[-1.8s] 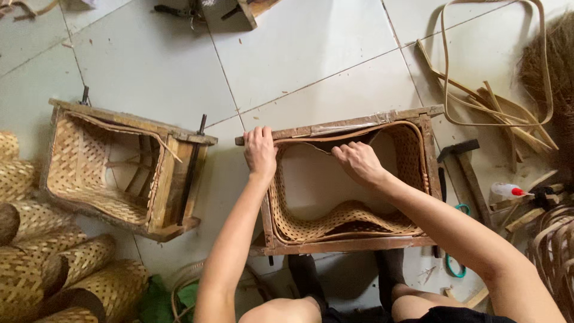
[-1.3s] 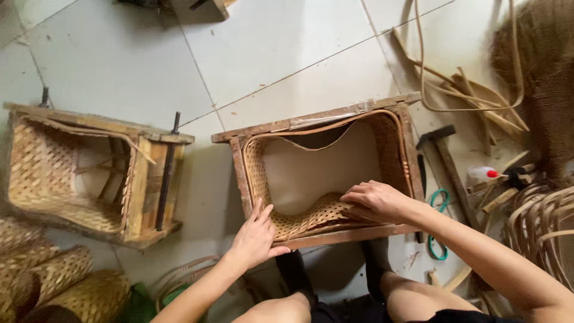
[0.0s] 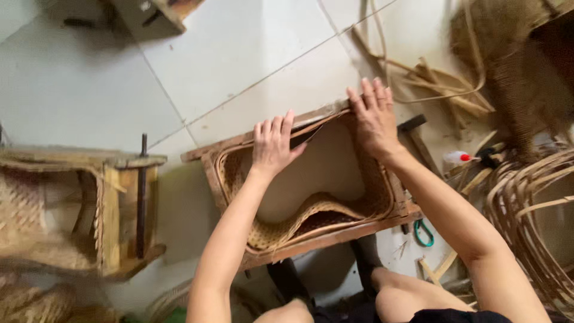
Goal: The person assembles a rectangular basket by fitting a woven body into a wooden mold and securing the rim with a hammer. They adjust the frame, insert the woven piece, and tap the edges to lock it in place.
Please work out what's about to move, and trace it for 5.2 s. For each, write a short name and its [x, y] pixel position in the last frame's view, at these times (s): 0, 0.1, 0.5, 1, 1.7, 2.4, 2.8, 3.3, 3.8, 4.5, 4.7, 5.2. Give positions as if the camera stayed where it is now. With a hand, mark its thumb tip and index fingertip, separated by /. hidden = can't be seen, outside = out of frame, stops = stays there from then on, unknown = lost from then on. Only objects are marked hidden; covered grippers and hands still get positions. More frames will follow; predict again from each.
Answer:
woven basket body: [307, 184] [302, 183] [303, 181] [301, 185] [302, 183] [302, 188] [302, 189] [300, 195] [303, 191] stops
rectangular bamboo hoop: [429, 43] [429, 43] [429, 43] [429, 43] [429, 43] [429, 43] [429, 43] [429, 43] [438, 39] [317, 179] [318, 180] [307, 183]
left hand: [305, 143]/[289, 109] [306, 142]/[290, 111] [303, 143]/[288, 113] [299, 143]/[290, 114] [302, 138]/[292, 109] [323, 256]/[324, 225] [325, 256]/[326, 231] [304, 140]/[283, 126] [296, 150]/[280, 124] [325, 216]/[335, 212] [332, 221]/[339, 216] [320, 220]/[324, 214]
right hand: [372, 114]/[352, 82] [364, 117]/[348, 88] [281, 265]/[257, 232] [272, 199]/[275, 198] [303, 163]/[296, 158] [307, 220]/[302, 220] [307, 234]/[300, 227] [287, 168]/[281, 160] [394, 89]/[395, 95] [392, 134]/[376, 115] [340, 139]/[330, 132] [324, 122]/[318, 107]

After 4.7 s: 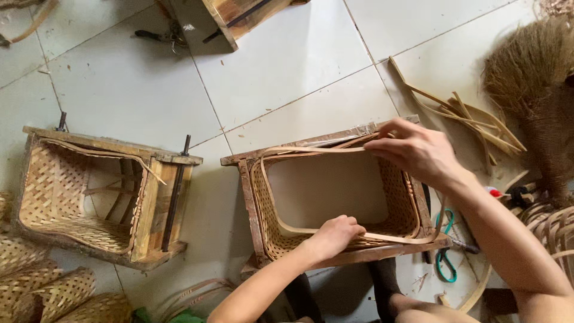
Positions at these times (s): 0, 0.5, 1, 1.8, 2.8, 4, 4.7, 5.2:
rectangular bamboo hoop: [350, 193] [337, 195] [337, 191] [341, 194] [330, 197] [329, 205] stops
left hand: [356, 238]/[362, 234] [343, 235]/[347, 231] [342, 232]/[345, 223] [312, 176]/[313, 164] [314, 192]/[318, 184] [292, 228]/[288, 232] [302, 244]/[327, 237] [302, 237]/[308, 230]
right hand: [376, 156]/[366, 148] [360, 140]/[355, 126] [389, 156]/[389, 154] [403, 173]/[391, 159] [396, 199]/[377, 177] [334, 217]/[328, 214] [338, 238]/[343, 237] [339, 246]/[333, 238]

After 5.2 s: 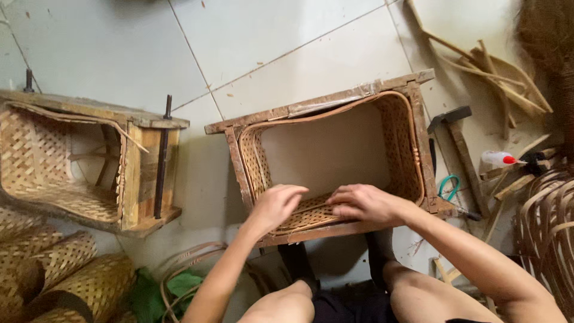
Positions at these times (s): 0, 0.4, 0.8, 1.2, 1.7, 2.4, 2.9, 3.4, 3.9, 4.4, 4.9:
woven basket body: [330, 163] [330, 164] [324, 171] [322, 172] [324, 171] stops
wooden-handled knife: [433, 160] [433, 160] [433, 160] [433, 160] [482, 175] [508, 242] [492, 253] [490, 277] [488, 267] [489, 229] [491, 100]
left hand: [297, 201]/[304, 195] [272, 250]/[270, 225] [268, 254]/[271, 231] [330, 240]/[335, 224] [351, 228]/[357, 218] [352, 228]/[357, 218] [353, 229]/[357, 218] [355, 228]/[355, 219] [354, 226]/[357, 218] [352, 193]/[351, 190] [320, 125]/[318, 115]
right hand: [335, 213]/[330, 203] [334, 228]/[326, 217] [343, 235]/[327, 220] [457, 158]/[455, 152] [456, 173]/[455, 168] [426, 238]/[404, 212] [422, 245]/[406, 211] [440, 222]/[436, 213] [443, 211]/[430, 223] [444, 182]/[443, 185] [416, 95]/[407, 87]

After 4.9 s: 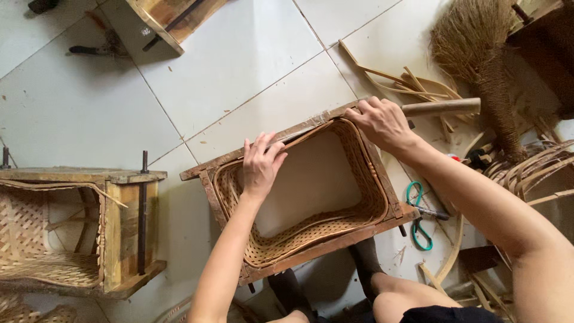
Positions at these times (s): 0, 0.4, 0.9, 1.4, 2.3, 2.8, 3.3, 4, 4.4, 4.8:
woven basket body: [300, 193] [300, 193] [308, 188] [308, 182] [306, 185] [308, 187] [309, 194] [304, 184] stops
wooden-handled knife: [413, 109] [406, 89] [322, 121] [282, 124] [269, 107] [200, 125] [181, 137] [337, 262] [337, 265] [342, 238]
left hand: [286, 152]/[283, 144] [285, 151]/[282, 146] [222, 179]/[211, 176] [221, 176]/[214, 175] [222, 176]/[202, 170] [224, 176]/[204, 171] [226, 173]/[202, 168] [263, 276]/[262, 253] stops
right hand: [360, 115]/[351, 110] [350, 111]/[356, 109] [291, 138]/[263, 140] [244, 151]/[235, 142] [235, 149]/[232, 145] [219, 161]/[222, 157] [204, 171]/[205, 165] [284, 270]/[273, 249] [285, 271]/[274, 248] [285, 257]/[279, 248]

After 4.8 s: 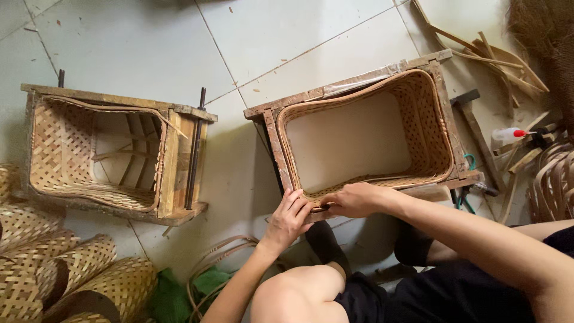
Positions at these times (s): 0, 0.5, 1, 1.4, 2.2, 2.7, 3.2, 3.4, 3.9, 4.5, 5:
woven basket body: [363, 140] [364, 139] [364, 140] [365, 140] [365, 138] [364, 140] [360, 136] [359, 135] [377, 142] stops
wooden-handled knife: [390, 200] [385, 214] [383, 224] [381, 234] [270, 161] [253, 177] [291, 124] [272, 135] [439, 82] [443, 220] [443, 220]
left hand: [307, 226]/[312, 203] [305, 226]/[310, 204] [306, 225]/[309, 205] [305, 226]/[308, 204] [300, 198]/[284, 190] [299, 199]/[281, 191] [295, 184]/[273, 172] [291, 183]/[270, 172] [351, 211]/[340, 181] [346, 225]/[355, 202] [350, 225]/[354, 194]
right hand: [330, 212]/[323, 204] [326, 218]/[316, 201] [323, 224]/[319, 206] [337, 227]/[320, 202] [290, 190]/[291, 183] [283, 200]/[288, 196] [289, 162]/[290, 155] [281, 169]/[286, 163] [400, 99]/[391, 89] [473, 210]/[476, 204] [571, 237]/outside

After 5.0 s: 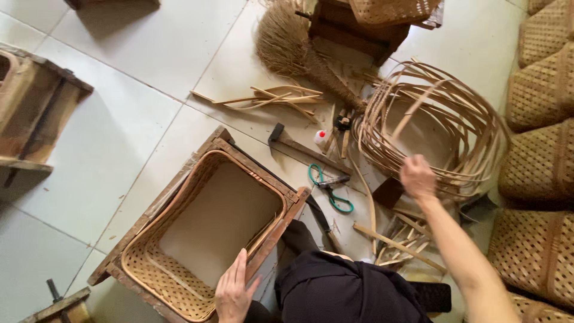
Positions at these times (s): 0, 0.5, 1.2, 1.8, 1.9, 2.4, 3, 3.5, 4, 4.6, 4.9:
long curved bamboo strip: [429, 135] [284, 147] [222, 190] [215, 190] [216, 191] [217, 194] [219, 198] [215, 202] [218, 206] [219, 207] [214, 202]
left hand: [261, 275]/[241, 250] [228, 252]/[232, 236] [215, 284]/[211, 278] [238, 286]/[215, 280] [238, 286]/[216, 281] [231, 287]/[218, 284] [237, 291]/[219, 288] [237, 293]/[221, 289] [238, 291]/[221, 289] [237, 286]/[219, 289] [236, 281]/[218, 286]
right hand: [404, 163]/[406, 161] [289, 222]/[276, 219] [260, 247]/[235, 255] [242, 253]/[236, 256] [242, 255]/[235, 259] [240, 260]/[238, 259] [237, 142]/[239, 131] [245, 138]/[244, 137] [262, 160]/[259, 149] [308, 195]/[288, 190] [257, 191]/[238, 180]

